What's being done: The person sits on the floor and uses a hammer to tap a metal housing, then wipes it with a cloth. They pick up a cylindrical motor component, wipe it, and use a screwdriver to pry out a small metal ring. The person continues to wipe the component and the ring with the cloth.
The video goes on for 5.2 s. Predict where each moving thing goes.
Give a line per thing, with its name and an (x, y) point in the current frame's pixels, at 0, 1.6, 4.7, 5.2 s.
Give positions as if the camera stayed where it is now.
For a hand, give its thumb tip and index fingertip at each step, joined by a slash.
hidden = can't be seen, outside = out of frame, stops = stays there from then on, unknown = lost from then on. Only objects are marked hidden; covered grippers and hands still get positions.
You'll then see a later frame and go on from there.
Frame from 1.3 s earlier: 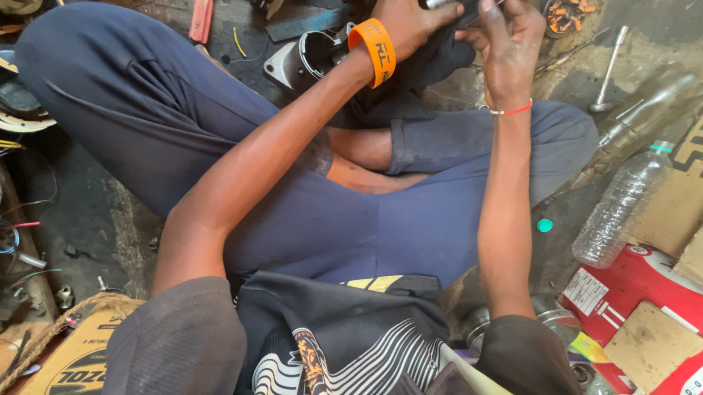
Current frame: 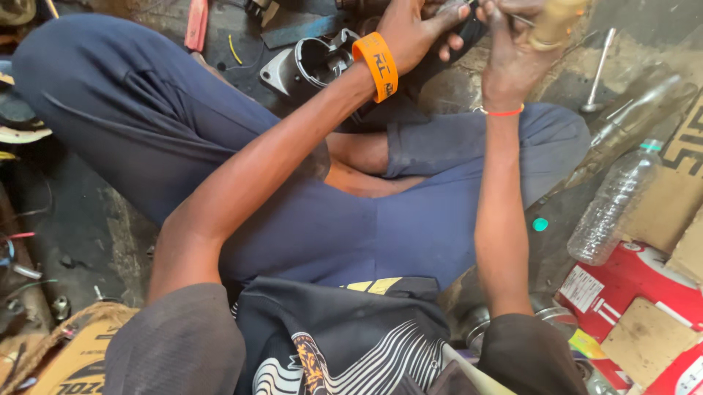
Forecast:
black cloth rag: (439, 57) (422, 65) (407, 82) (443, 72)
wooden-handled screwdriver: (549, 22) (548, 17) (480, 12) (480, 12)
round dark metal cup: (467, 11) (450, 14) hidden (376, 31)
left hand: (468, 6)/(468, 7) outside (418, 38)/(422, 24) (437, 84)/(432, 34)
right hand: (495, 5)/(514, 1) outside (452, 40)/(448, 33) (482, 41)/(447, 42)

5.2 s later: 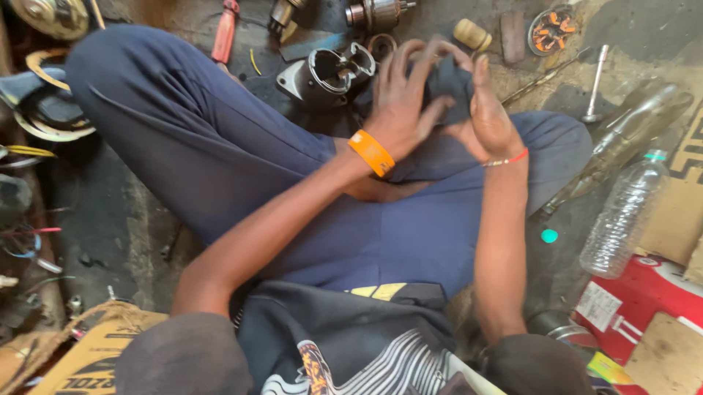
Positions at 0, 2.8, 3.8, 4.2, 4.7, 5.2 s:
black cloth rag: (445, 88) (399, 111) (434, 78) (429, 64) (417, 59) (413, 67)
right hand: (481, 59)/(448, 61) (431, 95)/(432, 83) (471, 64)/(469, 44) (462, 34)/(434, 40) (418, 51)/(424, 19) (412, 58)/(416, 33)

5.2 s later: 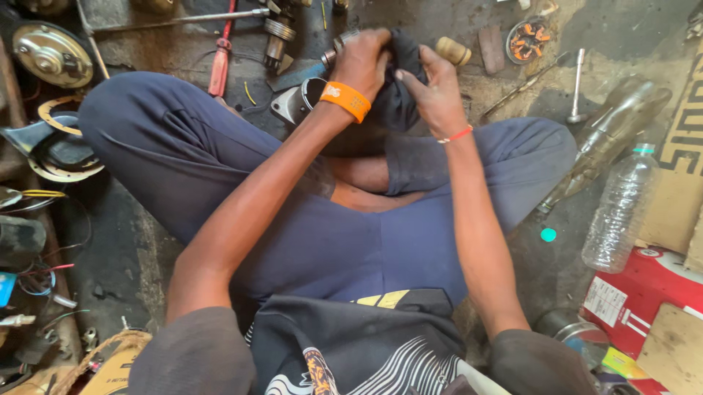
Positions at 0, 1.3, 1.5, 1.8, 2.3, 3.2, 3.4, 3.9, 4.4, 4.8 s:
black cloth rag: (400, 82) (441, 56) (392, 90) (412, 101) (404, 99) (413, 108) (382, 84) (416, 101) (408, 77) (442, 61)
metal ring: hidden (375, 38) (374, 43) (405, 51) (404, 50) (402, 48) (397, 48) (385, 49) (375, 50) (374, 43)
left hand: (387, 51)/(386, 42) outside/(393, 7) (402, 12)/(403, 21) (424, 46)/(417, 31) (411, 27)/(406, 27) (422, 35)/(420, 23) (388, 7)/(394, 26) (423, 24)/(421, 24) outside/(404, 20) outside/(403, 13)
right hand: (397, 75)/(399, 50) (480, 44)/(488, 25) (390, 77)/(397, 53) (404, 84)/(403, 65) (395, 78)/(394, 67) (406, 82)/(400, 70) (382, 88)/(389, 66) (405, 77)/(400, 74) (412, 68)/(418, 57) (439, 59)/(454, 58)

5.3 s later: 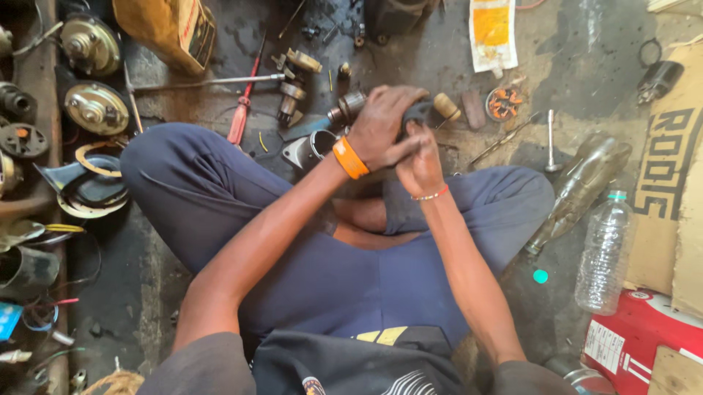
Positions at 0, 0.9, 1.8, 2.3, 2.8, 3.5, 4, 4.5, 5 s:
black cloth rag: (415, 118) (379, 156) (444, 121) (434, 122) (426, 124) (390, 141) (396, 145) (402, 143) (402, 141)
left hand: (423, 133)/(417, 86) (399, 82)/(395, 99) (391, 145)/(398, 135) (370, 49)/(370, 29) (376, 32)/(370, 22) (394, 113)/(375, 119) (409, 123)/(402, 110) (413, 139)/(410, 98) (400, 118)/(397, 98)
right hand: (421, 125)/(408, 117) (395, 127)/(382, 112) (491, 99)/(482, 99) (482, 96)/(471, 86) (467, 94)/(455, 87) (396, 135)/(386, 113) (414, 111)/(403, 111) (421, 110)/(418, 118) (419, 122)/(406, 101)

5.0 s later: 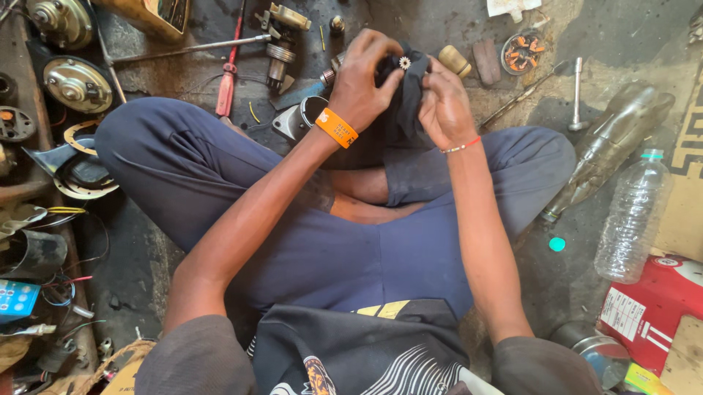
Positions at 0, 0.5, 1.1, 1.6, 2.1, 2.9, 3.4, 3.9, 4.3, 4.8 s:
small metal gear: (404, 63) (401, 58) (409, 65) (416, 71) (413, 68) (411, 74) (414, 75) (420, 79) (411, 76) hidden
left hand: (402, 75)/(397, 50) (395, 54)/(396, 67) (404, 68)/(392, 74) (415, 83)/(406, 54) (409, 79)/(400, 59) (408, 83)/(403, 66) (412, 83)/(404, 68) (416, 86)/(412, 72) (410, 80)/(408, 67) (402, 92)/(407, 77)
right hand: (423, 78)/(408, 53) (437, 70)/(424, 55) (403, 83)/(400, 76) (430, 76)/(413, 54) (428, 78)/(420, 54) (424, 72)/(420, 67) (425, 72)/(417, 66) (430, 78)/(430, 71) (423, 78)/(421, 64) (416, 84)/(421, 80)

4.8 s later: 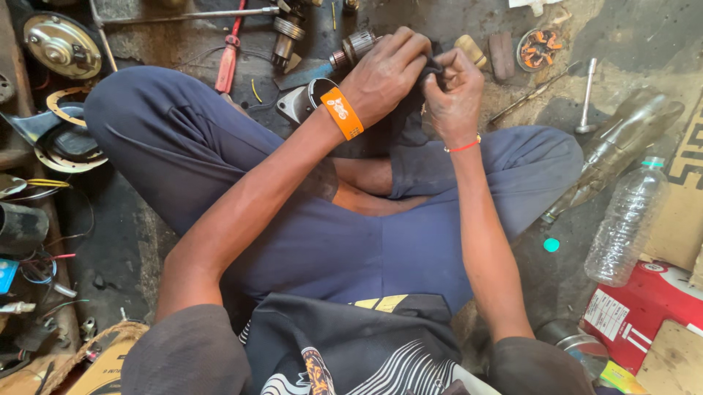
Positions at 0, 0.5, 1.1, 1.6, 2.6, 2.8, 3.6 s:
left hand: (414, 80)/(420, 65) (413, 81)/(418, 67) (422, 65)/(421, 53) (413, 73)/(420, 58) (420, 67)/(419, 54) (422, 65)/(421, 53) (415, 81)/(426, 68)
right hand: (426, 73)/(432, 69) (425, 75)/(431, 69) (440, 69)/(444, 58) (428, 74)/(434, 68) (422, 73)/(435, 57) (437, 70)/(441, 53) (437, 68)/(441, 66)

